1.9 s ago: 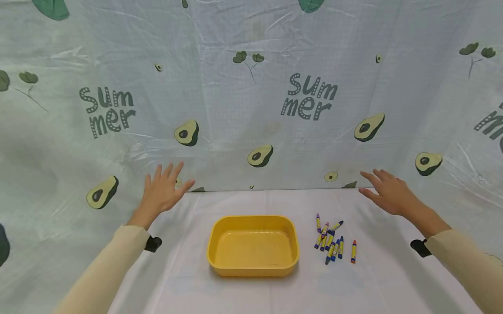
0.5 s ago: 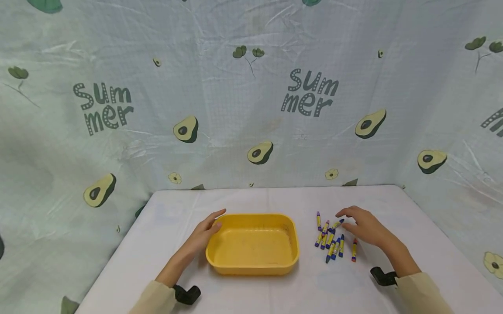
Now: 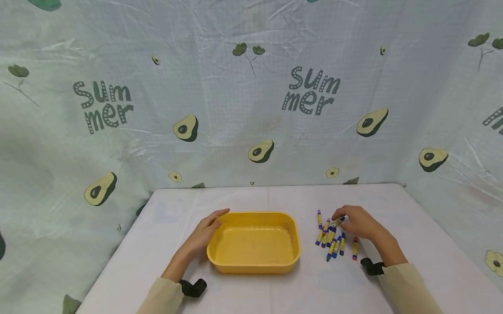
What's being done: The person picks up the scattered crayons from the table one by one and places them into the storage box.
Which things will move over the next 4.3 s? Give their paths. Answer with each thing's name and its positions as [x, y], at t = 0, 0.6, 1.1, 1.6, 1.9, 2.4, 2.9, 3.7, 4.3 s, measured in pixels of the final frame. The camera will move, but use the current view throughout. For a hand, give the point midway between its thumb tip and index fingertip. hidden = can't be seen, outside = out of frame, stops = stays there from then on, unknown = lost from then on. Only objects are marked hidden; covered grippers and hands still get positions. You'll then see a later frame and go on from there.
dark-tipped crayon with yellow wrapper: [338, 222] [338, 225] [337, 219] [328, 214] [321, 213] [292, 211] [256, 216] [243, 238] [244, 240]
right hand: [332, 223] [334, 225] [331, 220] [322, 213] [315, 212] [285, 210] [250, 216] [234, 237] [235, 240]

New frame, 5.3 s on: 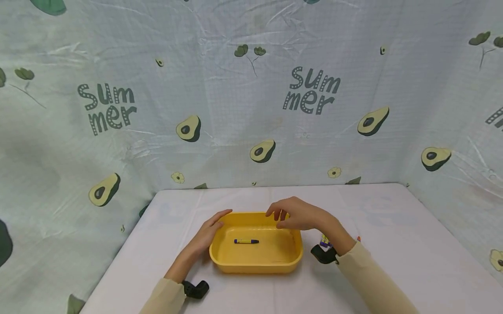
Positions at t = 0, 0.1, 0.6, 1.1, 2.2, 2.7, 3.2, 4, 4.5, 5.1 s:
red crayon with yellow wrapper: [358, 240] [358, 240] [358, 240] [358, 240] [357, 238] [357, 236] [355, 230] [337, 226] [308, 221] [264, 223]
right hand: [269, 223] [276, 222] [310, 220] [340, 227] [347, 234] [347, 233] [346, 226] [328, 222] [297, 217] [255, 221]

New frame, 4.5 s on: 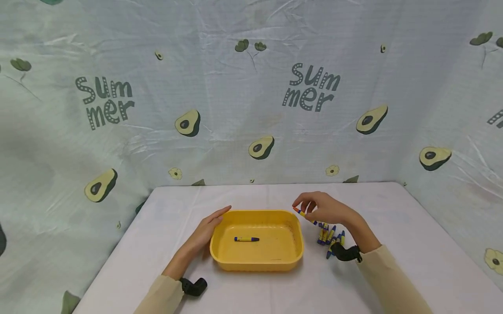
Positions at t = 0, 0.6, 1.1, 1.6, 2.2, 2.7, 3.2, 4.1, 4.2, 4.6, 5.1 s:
red crayon with yellow wrapper: [307, 217] [263, 219] [254, 229] [248, 238] [249, 242] stops
right hand: [295, 213] [254, 217] [246, 229] [240, 236] [242, 237] [271, 222] [316, 218] [337, 224] [337, 225] [338, 227] [338, 232]

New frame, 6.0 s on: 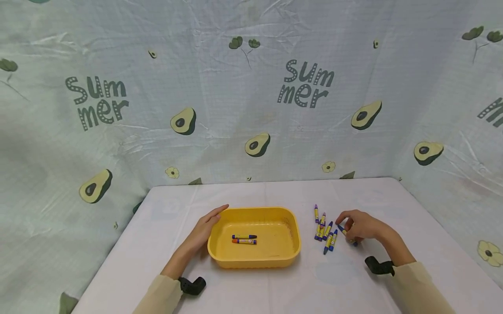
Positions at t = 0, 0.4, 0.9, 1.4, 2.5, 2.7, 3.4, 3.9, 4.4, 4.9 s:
blue crayon with yellow wrapper: [347, 234] [347, 229] [345, 222] [331, 214] [259, 222] [254, 227] [250, 231] [249, 230] [249, 237] [249, 237]
right hand: [338, 232] [339, 226] [336, 219] [321, 211] [250, 221] [244, 226] [241, 231] [241, 229] [242, 229] [256, 214]

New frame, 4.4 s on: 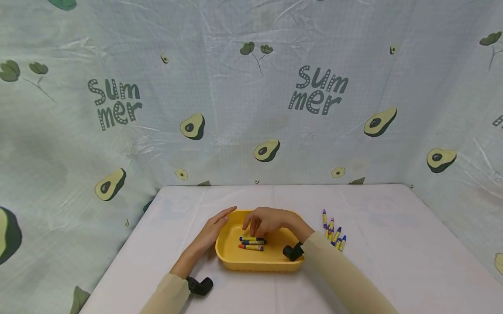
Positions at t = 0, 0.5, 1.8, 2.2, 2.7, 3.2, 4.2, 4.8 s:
pink crayon with yellow wrapper: [332, 226] [332, 226] [332, 226] [331, 226] [333, 222] [331, 216] [286, 210] [262, 222]
right hand: [248, 234] [262, 220] [327, 224] [324, 224] [326, 219] [322, 216] [278, 208] [253, 222]

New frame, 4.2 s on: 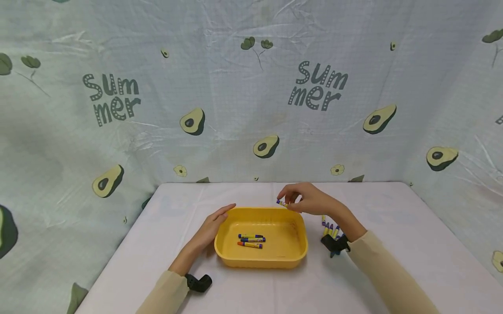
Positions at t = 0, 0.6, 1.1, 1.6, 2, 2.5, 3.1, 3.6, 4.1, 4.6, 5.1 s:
pink crayon with yellow wrapper: [287, 206] [262, 218] [257, 228] [253, 233] [253, 234] [256, 226] stops
right hand: [279, 205] [253, 218] [246, 228] [243, 233] [243, 232] [244, 224] [272, 210] [307, 213] [329, 228] [335, 237] [341, 245]

